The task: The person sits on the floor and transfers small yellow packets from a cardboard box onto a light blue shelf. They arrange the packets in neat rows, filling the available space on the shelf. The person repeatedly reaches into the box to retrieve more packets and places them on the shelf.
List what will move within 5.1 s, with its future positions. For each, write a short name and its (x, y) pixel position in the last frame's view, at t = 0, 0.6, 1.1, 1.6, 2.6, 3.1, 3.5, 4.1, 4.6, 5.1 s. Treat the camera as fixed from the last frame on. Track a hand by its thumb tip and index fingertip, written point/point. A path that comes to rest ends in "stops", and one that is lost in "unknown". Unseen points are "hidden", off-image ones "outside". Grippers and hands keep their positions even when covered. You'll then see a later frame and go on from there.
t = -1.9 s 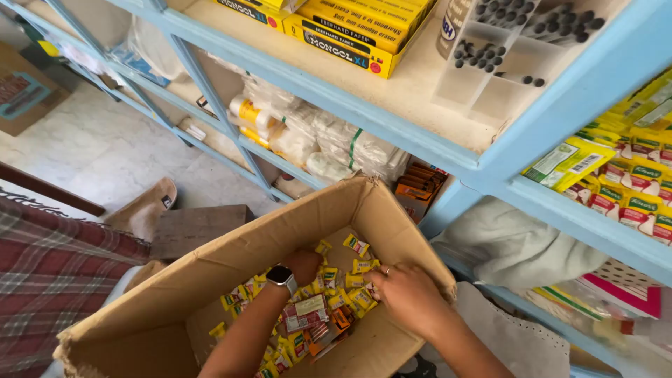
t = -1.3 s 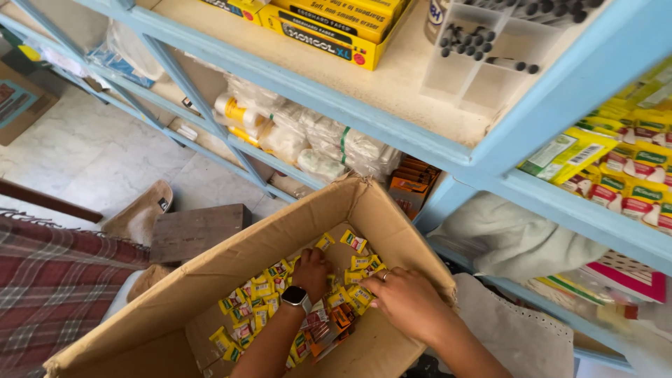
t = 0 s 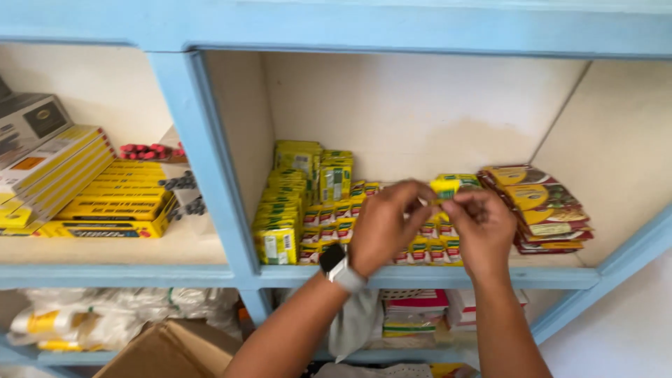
small yellow Knorr packet: (444, 189) (408, 176) (398, 188) (399, 187) hidden hidden hidden hidden (398, 188) (398, 188)
small yellow Knorr packet: hidden hidden hidden hidden hidden hidden hidden hidden outside (350, 302)
left hand: (435, 208)/(430, 198) (395, 203)/(385, 182) (394, 203)/(385, 184) (396, 202)/(387, 184) (401, 212)/(398, 186) outside outside outside outside (331, 315)/(338, 299)
right hand: (448, 203)/(458, 198) (410, 174)/(414, 172) (408, 187)/(406, 185) (409, 193)/(398, 187) (423, 171)/(425, 159) (215, 365)/(198, 364) outside outside outside (359, 310)/(371, 300)

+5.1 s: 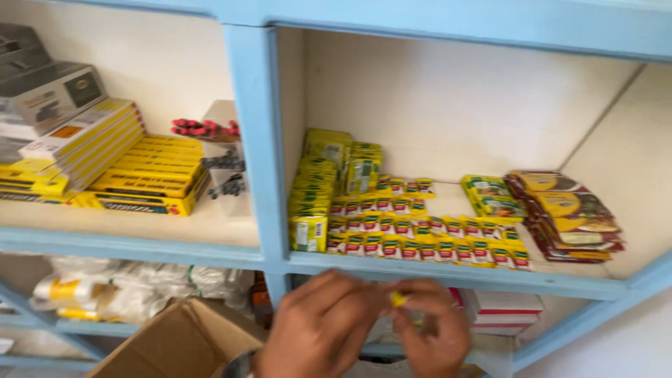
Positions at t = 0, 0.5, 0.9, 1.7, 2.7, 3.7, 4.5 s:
small yellow Knorr packet: (398, 299) (463, 193) (435, 203) (431, 205) (421, 209) stops
left hand: (374, 311)/(385, 295) (421, 200)/(416, 182) (418, 206)/(410, 187) (418, 205)/(410, 186) (312, 308)/(336, 282) outside outside
right hand: (391, 308)/(407, 299) (465, 195)/(476, 189) (437, 201)/(444, 196) (434, 204)/(437, 202) (371, 280)/(379, 282) outside outside

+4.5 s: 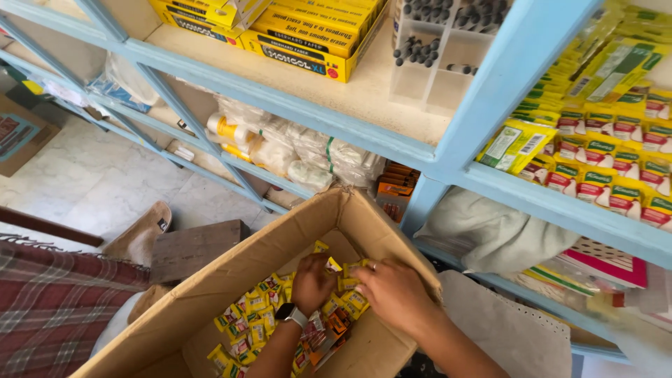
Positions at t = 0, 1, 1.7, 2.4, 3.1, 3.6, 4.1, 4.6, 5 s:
small yellow Knorr packet: (333, 266) outside outside outside outside outside outside outside hidden
left hand: (334, 274)/(327, 256) (591, 332)/outside outside outside outside outside outside (593, 300)/(644, 266) (337, 249)/(340, 239)
right hand: (358, 288)/(355, 275) (624, 334)/(632, 331) outside outside outside outside outside outside (347, 302)/(335, 287)

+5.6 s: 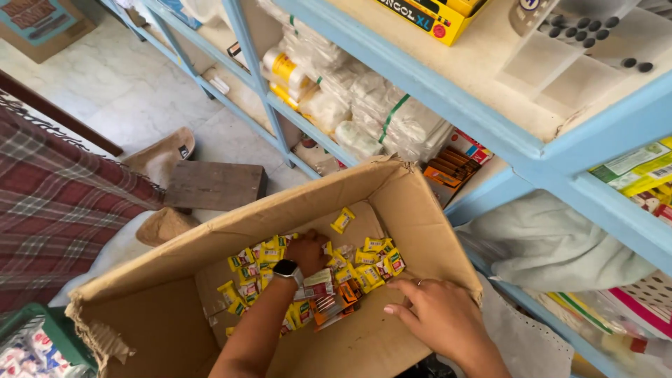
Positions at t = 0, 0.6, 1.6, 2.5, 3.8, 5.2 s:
small yellow Knorr packet: hidden hidden (390, 250) outside outside outside
left hand: (328, 256)/(329, 240) (375, 264)/(364, 260) (392, 247)/(389, 244) outside outside (426, 253)/(443, 244)
right hand: (388, 311)/(389, 287) (426, 354)/(403, 335) (404, 366)/(408, 334) outside outside (504, 330)/(521, 332)

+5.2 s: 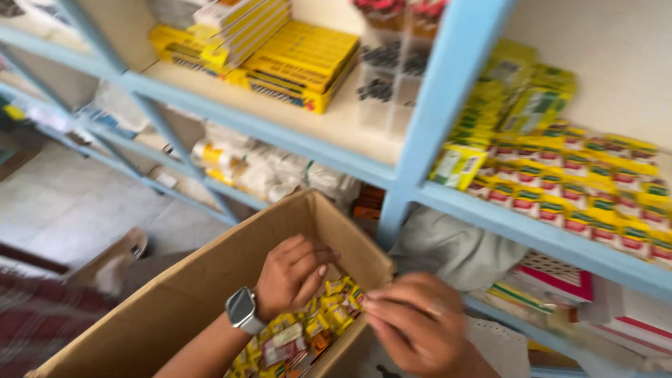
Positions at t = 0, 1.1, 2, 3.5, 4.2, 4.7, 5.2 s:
small yellow Knorr packet: hidden (304, 293) (555, 267) hidden (658, 156) stops
left hand: (324, 269)/(335, 259) (300, 298)/(300, 285) (610, 338)/(657, 336) outside (474, 317)/(473, 298) (317, 295)/(321, 290) (334, 306)/(329, 291)
right hand: (370, 308)/(374, 304) (328, 300)/(321, 291) (583, 307)/(615, 321) outside (565, 238)/(565, 247) (352, 283)/(341, 280) (357, 282)/(351, 279)

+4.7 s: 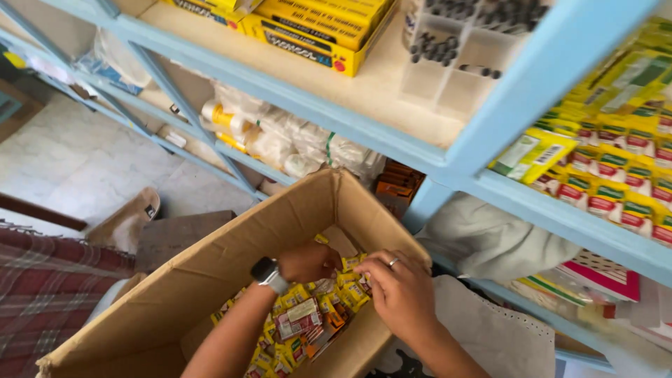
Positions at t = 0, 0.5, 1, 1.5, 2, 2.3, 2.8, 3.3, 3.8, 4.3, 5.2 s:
small yellow Knorr packet: hidden hidden hidden hidden hidden (350, 251) (560, 292) outside outside outside outside
left hand: (333, 277)/(337, 271) (349, 286)/(344, 270) (345, 257)/(342, 253) (329, 262)/(333, 259) (354, 269)/(351, 263) (337, 255)/(337, 244) outside outside outside outside outside
right hand: (373, 274)/(362, 271) (378, 272)/(371, 269) (386, 280)/(382, 276) (366, 316)/(365, 309) (377, 324)/(374, 314) (394, 313)/(394, 310) (555, 326)/(589, 310) outside outside outside outside

